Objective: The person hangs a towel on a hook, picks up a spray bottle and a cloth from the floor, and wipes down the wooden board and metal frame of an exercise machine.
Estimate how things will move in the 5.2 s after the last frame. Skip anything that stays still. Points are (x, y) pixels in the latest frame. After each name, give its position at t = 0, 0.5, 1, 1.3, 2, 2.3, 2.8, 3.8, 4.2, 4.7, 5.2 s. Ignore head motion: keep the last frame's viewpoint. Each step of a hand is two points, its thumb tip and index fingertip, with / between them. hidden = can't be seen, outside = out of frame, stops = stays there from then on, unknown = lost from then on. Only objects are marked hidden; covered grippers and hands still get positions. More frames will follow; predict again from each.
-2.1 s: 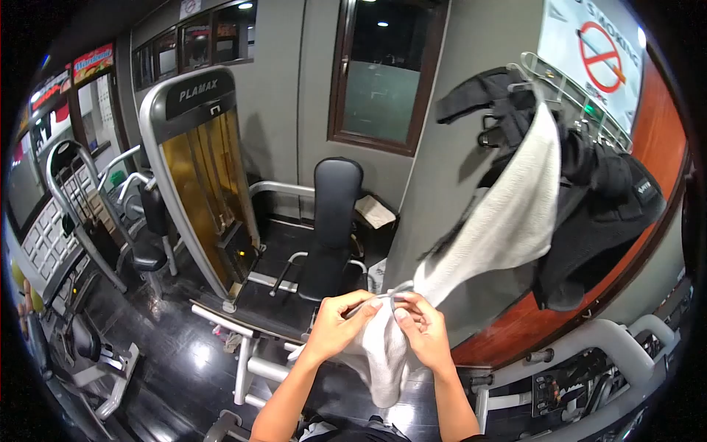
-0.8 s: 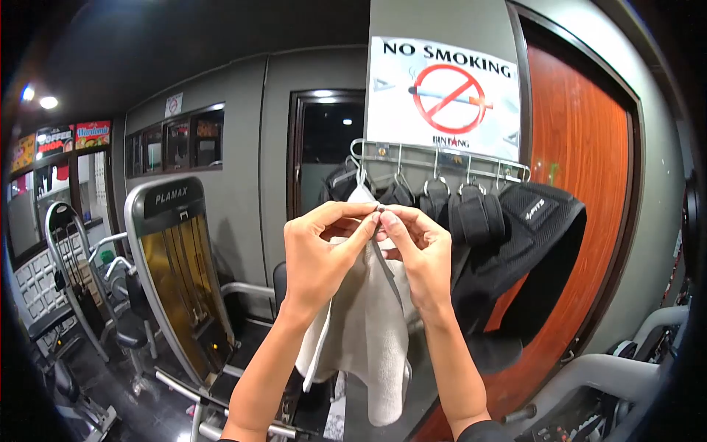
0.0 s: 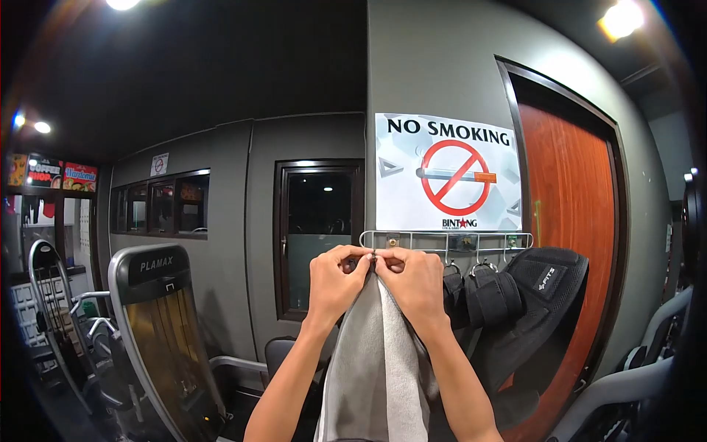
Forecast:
light grey towel with dark trim: (373, 370) (376, 365) (371, 384) (353, 414) stops
left hand: (367, 258)/(367, 252) (368, 269)/(368, 260) (366, 321)/(367, 291) (356, 409)/(356, 382) unknown
right hand: (381, 260)/(381, 254) (378, 269)/(382, 265) (376, 338)/(376, 308) (368, 433)/(365, 404) outside unknown

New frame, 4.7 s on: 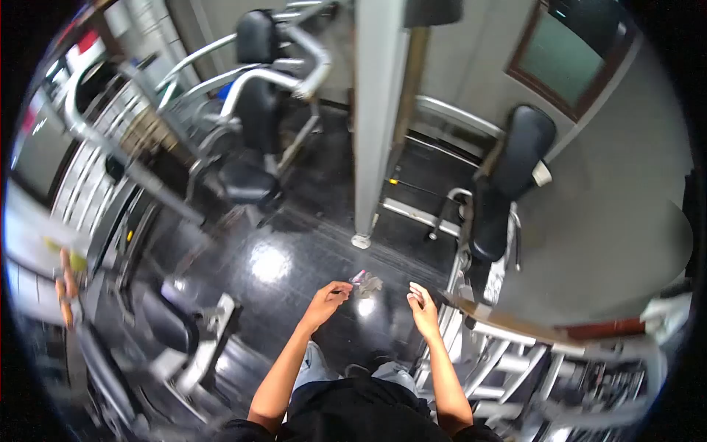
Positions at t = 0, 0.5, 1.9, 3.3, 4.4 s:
clear spray bottle with pink nozzle: (358, 277) (358, 277) (357, 274) (439, 224) (552, 293)
crumpled beige cleaning cloth: (369, 286) (369, 286) (362, 285) (502, 281) (561, 328)
left hand: (347, 296)/(351, 287) (335, 284)/(339, 278) (357, 280)/(358, 275) (456, 231)/(473, 222) (557, 306)/(557, 315)
right hand: (409, 297)/(412, 284) (375, 336)/(385, 331) (359, 288)/(368, 285) (515, 289)/(514, 282) (555, 320)/(561, 332)

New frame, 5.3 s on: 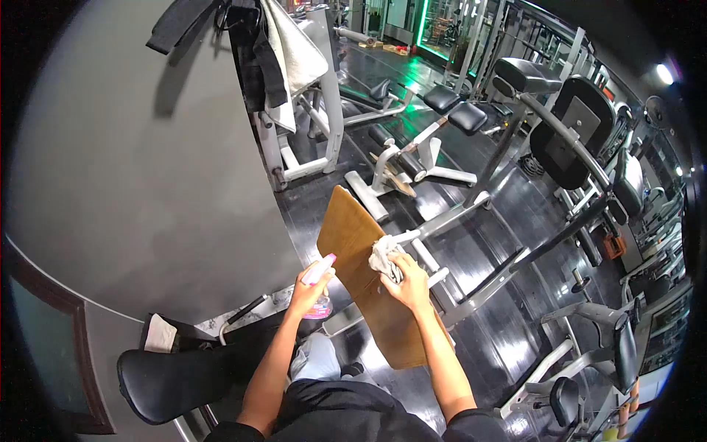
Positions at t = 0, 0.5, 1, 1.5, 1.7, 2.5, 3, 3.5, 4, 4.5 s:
clear spray bottle with pink nozzle: (318, 290) (324, 286) (322, 262) (310, 225) (307, 222) (306, 215) (309, 208) (314, 213) (311, 219) (312, 220)
crumpled beige cleaning cloth: (386, 257) (388, 256) (395, 263) (373, 234) (376, 236) (377, 238) (377, 237) (353, 214) (335, 199) (340, 205)
left hand: (330, 274)/(333, 266) (339, 265)/(339, 253) (336, 243)/(337, 232) (323, 215)/(328, 211) (321, 216)/(324, 216) (318, 210)/(322, 210) (323, 198)/(330, 194) (328, 200)/(335, 201) (326, 206)/(330, 209) (323, 208)/(328, 211)
right hand: (384, 276)/(390, 258) (385, 270)/(394, 253) (392, 259)/(403, 249) (367, 237)/(381, 230) (372, 236)/(386, 232) (375, 235)/(389, 233) (378, 233)/(389, 232) (337, 217)/(343, 207) (332, 208)/(335, 194) (335, 215)/(340, 201)

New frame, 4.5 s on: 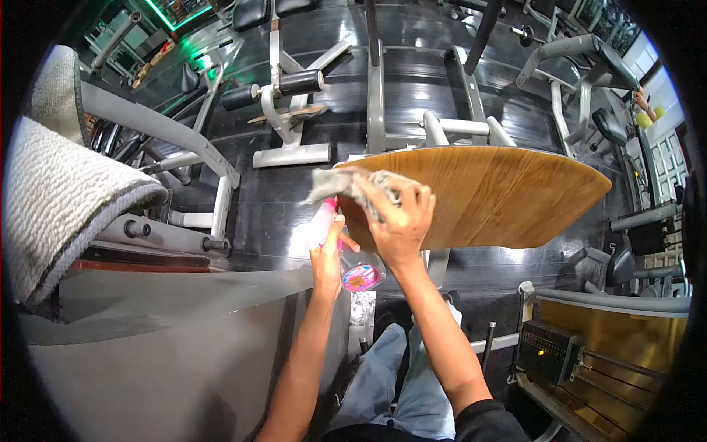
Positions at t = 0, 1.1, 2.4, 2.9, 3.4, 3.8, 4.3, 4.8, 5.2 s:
clear spray bottle with pink nozzle: (346, 249) (364, 209) (386, 200) (386, 198) (472, 184) (467, 187) (467, 190) (492, 203) (506, 190)
crumpled beige cleaning cloth: (365, 188) (410, 207) (496, 176) (505, 176) (535, 172) (507, 199) (529, 189) (534, 242) (552, 248)
left hand: (338, 218)/(342, 213) (382, 190)/(377, 166) (405, 185)/(406, 190) (404, 186)/(405, 184) (499, 176)/(494, 173) (486, 181)/(483, 183) (489, 185)/(481, 185) (514, 198)/(502, 200) (526, 187)/(512, 188)
right hand: (372, 206)/(361, 182) (418, 222)/(401, 200) (493, 186)/(501, 158) (505, 187)/(518, 158) (529, 181)/(545, 157) (514, 212)/(522, 191) (527, 199)/(539, 178) (525, 250)/(538, 231) (548, 258)/(565, 238)

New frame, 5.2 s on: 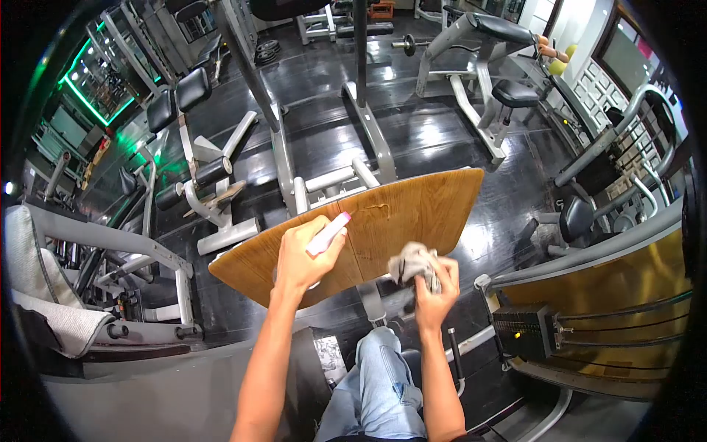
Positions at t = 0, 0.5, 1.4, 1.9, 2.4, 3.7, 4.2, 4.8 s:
clear spray bottle with pink nozzle: (324, 244) (322, 239) (323, 242) (326, 241) (352, 247) (381, 241) (385, 235) (427, 261)
crumpled beige cleaning cloth: (415, 266) (378, 240) (375, 226) (394, 216) (400, 233) (441, 199) (463, 185) (450, 219)
left hand: (343, 233)/(333, 238) (342, 227)/(335, 227) (345, 231)/(337, 231) (347, 236)/(338, 236) (369, 239)/(366, 238) (393, 228)/(391, 231) (398, 223)/(398, 227) (441, 253)/(437, 252)
right hand: (417, 276)/(425, 253) (383, 252)/(375, 235) (375, 235)/(375, 219) (396, 229)/(393, 212) (408, 241)/(403, 223) (444, 201)/(448, 181) (471, 193)/(472, 175) (457, 223)/(459, 209)

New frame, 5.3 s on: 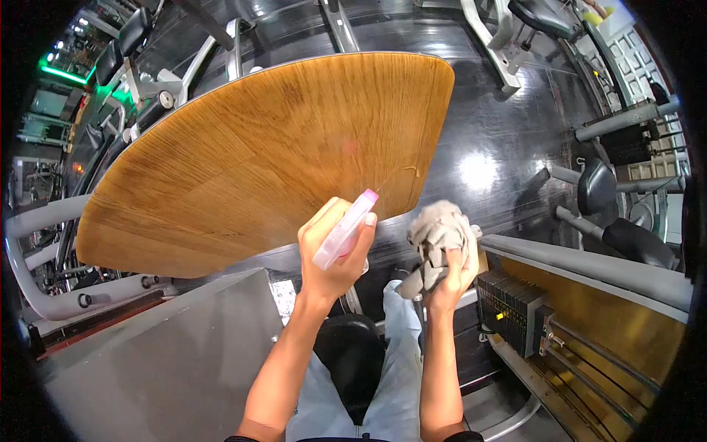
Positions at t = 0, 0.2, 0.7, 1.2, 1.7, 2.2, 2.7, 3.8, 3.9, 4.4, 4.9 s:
clear spray bottle with pink nozzle: (344, 235) (311, 251) (260, 264) (273, 285) (253, 290) (248, 293) (210, 298) (189, 318) (186, 319) (173, 328) (180, 338)
crumpled beige cleaning cloth: (439, 243) (422, 177) (415, 171) (385, 168) (357, 177) (305, 183) (266, 216) (201, 220) (200, 241) (228, 253) (198, 261)
left hand: (365, 216)/(364, 225) (333, 232)/(334, 226) (275, 248)/(278, 249) (292, 269)/(292, 274) (259, 274)/(268, 273) (250, 278)/(264, 281) (209, 282)/(225, 284) (186, 301)/(197, 304) (185, 304)/(194, 306) (172, 316)/(180, 316) (176, 325)/(184, 325)
right hand: (448, 243)/(451, 222) (402, 174)/(437, 146) (406, 172)/(425, 153) (376, 167)/(378, 141) (354, 183)/(344, 154) (313, 198)/(282, 173) (272, 225)/(241, 203) (213, 220)/(179, 204) (216, 247)/(181, 243) (238, 259)/(208, 253) (213, 271)/(181, 269)

